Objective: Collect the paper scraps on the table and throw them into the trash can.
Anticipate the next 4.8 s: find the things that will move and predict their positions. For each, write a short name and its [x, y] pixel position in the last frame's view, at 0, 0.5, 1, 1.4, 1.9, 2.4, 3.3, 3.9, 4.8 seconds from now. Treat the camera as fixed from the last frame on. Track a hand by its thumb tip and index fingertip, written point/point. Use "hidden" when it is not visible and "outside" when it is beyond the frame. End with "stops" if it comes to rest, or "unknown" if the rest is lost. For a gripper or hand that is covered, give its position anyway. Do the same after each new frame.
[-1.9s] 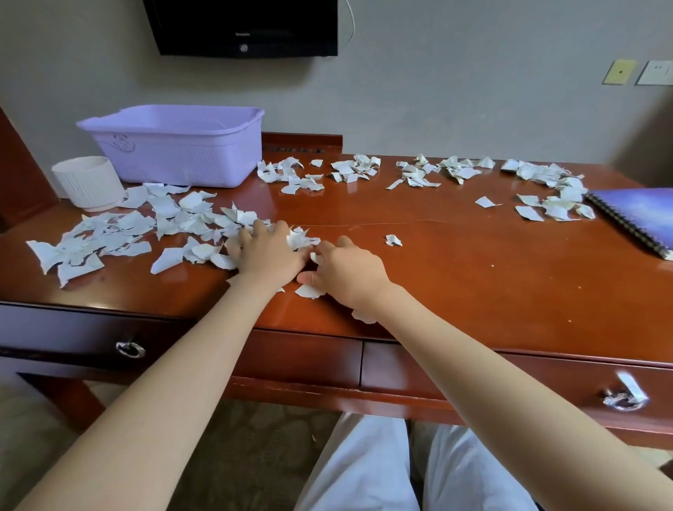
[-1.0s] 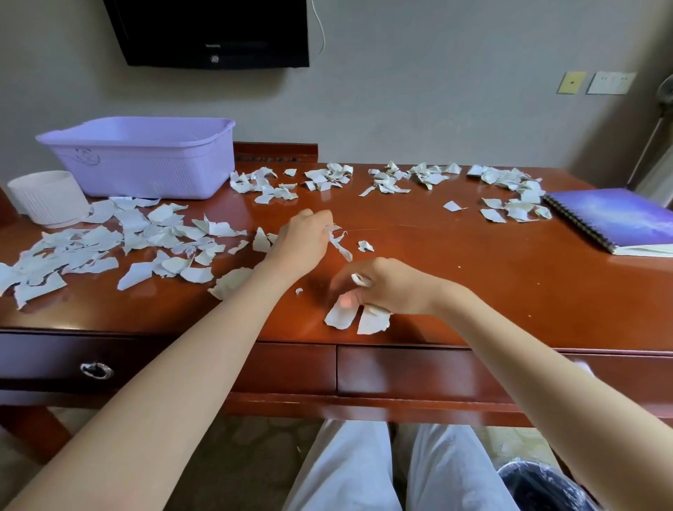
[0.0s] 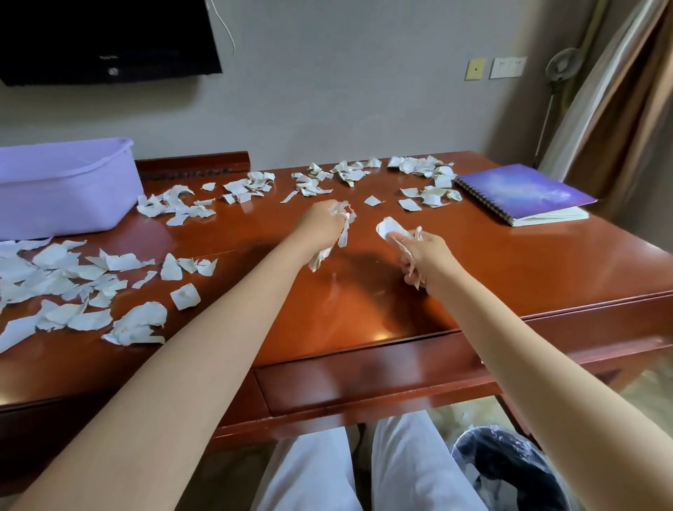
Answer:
bunch of white paper scraps: [366, 230] [546, 264] [595, 417] [537, 461] [503, 486] [498, 481] [496, 497] [496, 497] hidden
left hand: [334, 215]/[343, 204] [547, 250]/[569, 251] [608, 404]/[595, 404] [550, 439]/[537, 441] [507, 456]/[516, 458] [524, 451]/[520, 453] [541, 426]/[531, 424] [645, 330]/outside [408, 207]/[411, 194]
right hand: [385, 235]/[396, 238] [572, 253]/[567, 263] [634, 431]/[627, 434] [566, 466]/[570, 481] [538, 471]/[530, 488] [523, 462]/[510, 458] [567, 466]/[560, 459] [651, 369]/[641, 353] [454, 212]/[454, 198]

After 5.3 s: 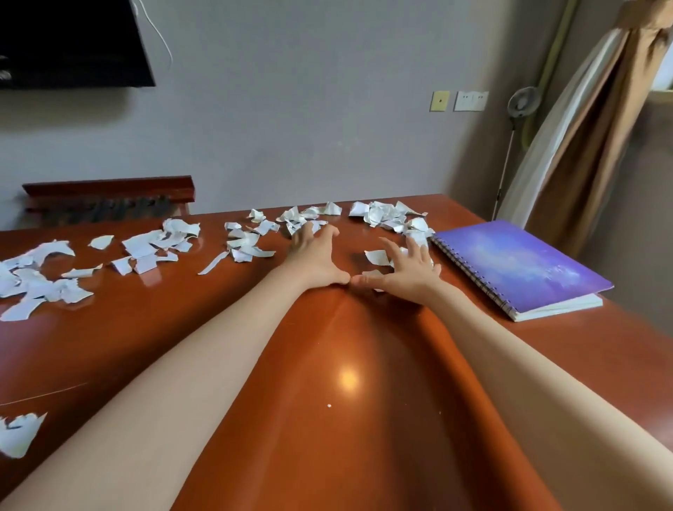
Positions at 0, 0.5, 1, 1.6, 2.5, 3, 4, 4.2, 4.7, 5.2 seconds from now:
bunch of white paper scraps: [400, 244] [376, 255] [357, 255] [365, 264] [368, 266] [385, 257] [432, 280] [456, 275] [652, 372] outside
left hand: [350, 274]/[336, 229] [328, 223]/[314, 198] [343, 230]/[344, 230] [375, 285]/[365, 233] [361, 260]/[365, 223] [382, 278]/[376, 266] [424, 260]/[416, 267] [471, 244]/[469, 257] outside outside
right hand: [351, 279]/[377, 236] [337, 257]/[351, 228] [380, 221]/[393, 205] [361, 252]/[358, 241] [379, 272]/[383, 279] [406, 258]/[407, 266] [471, 308]/[470, 309] [495, 316]/[496, 319] outside outside

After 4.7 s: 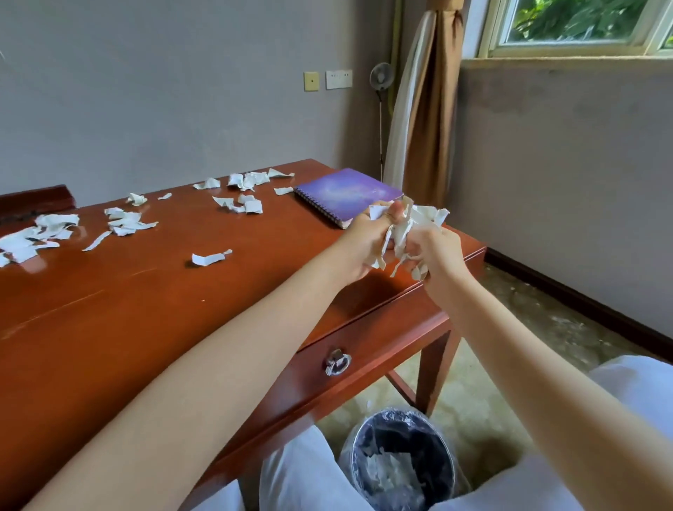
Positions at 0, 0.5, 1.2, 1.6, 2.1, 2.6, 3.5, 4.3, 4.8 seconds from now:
bunch of white paper scraps: [405, 232] [477, 312] [411, 428] [398, 465] [392, 480] [392, 480] [392, 480] hidden hidden
left hand: [401, 202]/[408, 218] [485, 290]/[488, 296] [420, 405]/[412, 402] [396, 413]/[395, 416] [393, 420]/[395, 425] [405, 416]/[392, 413] [453, 311]/[461, 315] [214, 255]/[213, 242] [204, 205]/[203, 203]
right hand: [408, 252]/[408, 246] [485, 331]/[482, 322] [423, 428]/[414, 428] [412, 447]/[415, 450] [422, 453]/[418, 453] [426, 430]/[426, 432] [468, 313]/[458, 303] [305, 225]/[297, 224] [270, 204]/[260, 206]

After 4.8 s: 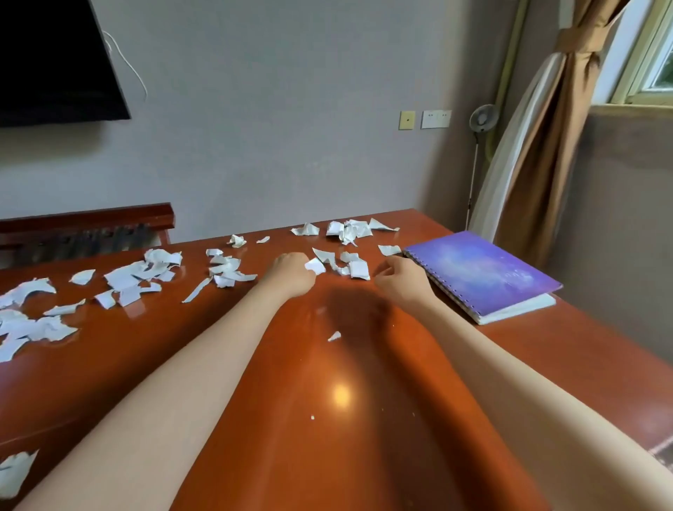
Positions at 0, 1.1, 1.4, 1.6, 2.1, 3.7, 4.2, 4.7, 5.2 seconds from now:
bunch of white paper scraps: [350, 231] [344, 233] [340, 239] [347, 246] [350, 248] [311, 291] [296, 280] [303, 297] [292, 309]
left hand: [308, 265]/[305, 260] [308, 220]/[307, 228] [326, 217]/[322, 219] [344, 227]/[348, 220] [344, 228]/[345, 236] [326, 271]/[310, 260] [307, 253]/[312, 255] [328, 297]/[313, 288] [307, 298]/[333, 292]
right hand: [385, 276]/[370, 274] [346, 222]/[345, 224] [338, 227]/[341, 232] [336, 253]/[344, 226] [352, 236]/[348, 244] [379, 233]/[380, 249] [353, 260]/[367, 261] [367, 252]/[381, 246] [372, 280]/[384, 275]

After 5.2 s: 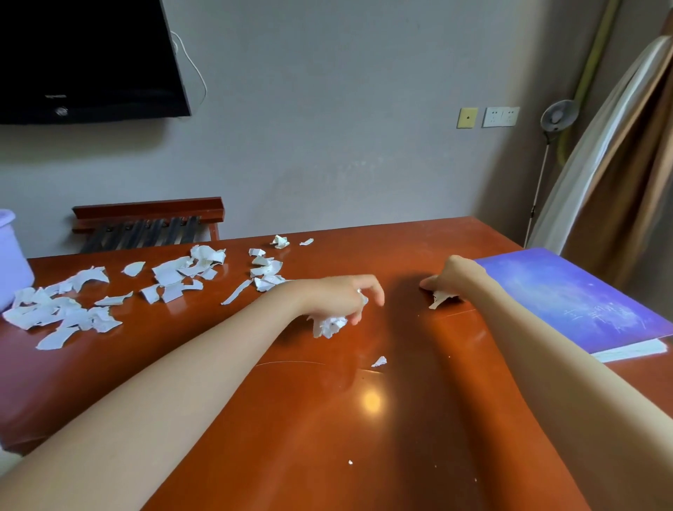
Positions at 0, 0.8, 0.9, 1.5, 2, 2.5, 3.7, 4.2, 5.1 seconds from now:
bunch of white paper scraps: [331, 322] [336, 359] [351, 348] outside outside outside outside outside outside
left hand: [350, 314]/[380, 311] [385, 345]/[387, 355] [395, 326]/[398, 338] outside outside outside outside outside outside
right hand: [423, 298]/[437, 292] [459, 300]/[465, 316] [480, 315]/[494, 329] outside outside outside outside outside outside

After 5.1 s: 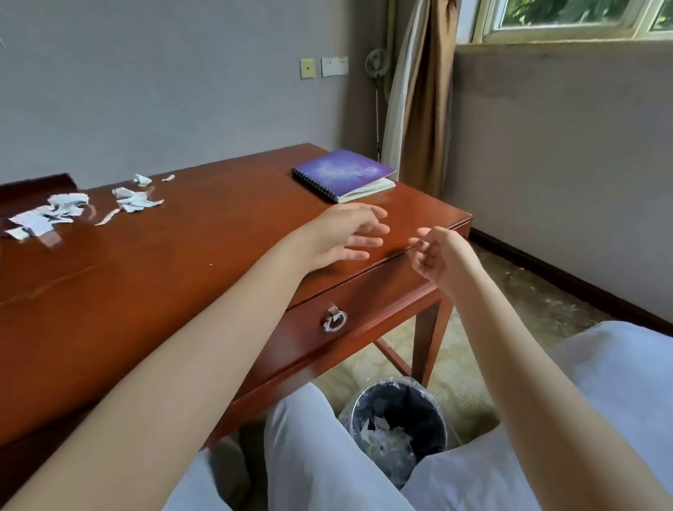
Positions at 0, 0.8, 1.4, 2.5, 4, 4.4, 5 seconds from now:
left hand: [376, 224]/[388, 219] [47, 253]/[61, 242] outside outside outside outside outside
right hand: [422, 243]/[416, 234] [103, 273]/[84, 271] outside outside outside outside/[17, 298] [39, 263]/[55, 285]

